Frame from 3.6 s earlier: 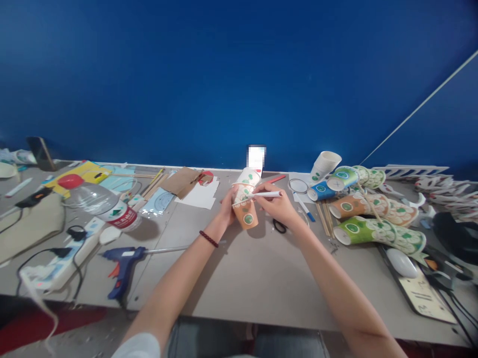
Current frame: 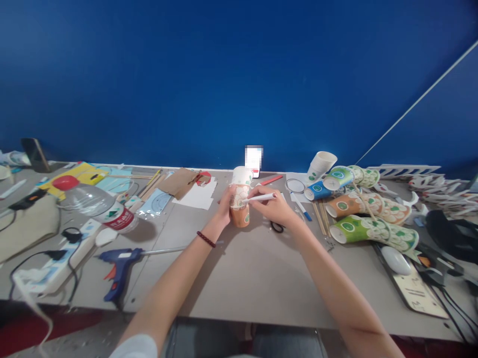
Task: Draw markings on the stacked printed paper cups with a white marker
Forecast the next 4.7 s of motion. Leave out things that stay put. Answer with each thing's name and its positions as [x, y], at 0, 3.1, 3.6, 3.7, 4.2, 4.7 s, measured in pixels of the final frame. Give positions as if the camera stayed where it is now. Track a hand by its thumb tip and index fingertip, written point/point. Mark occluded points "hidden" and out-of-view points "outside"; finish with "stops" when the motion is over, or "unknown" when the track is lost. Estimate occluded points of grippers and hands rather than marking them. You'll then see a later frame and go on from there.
white marker: [260, 198] hidden hidden hidden [275, 198] [262, 195]

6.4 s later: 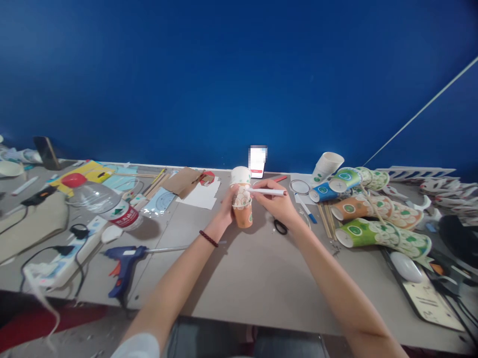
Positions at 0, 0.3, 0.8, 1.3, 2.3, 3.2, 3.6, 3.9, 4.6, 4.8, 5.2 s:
right hand: [253, 193]/[253, 191] [251, 198]/[250, 197] [251, 199]/[250, 197] [253, 200]/[251, 200] [254, 200]/[252, 200] [255, 198]/[254, 197] [254, 203]/[252, 202] [255, 201]/[253, 200] [257, 195]/[256, 194] stops

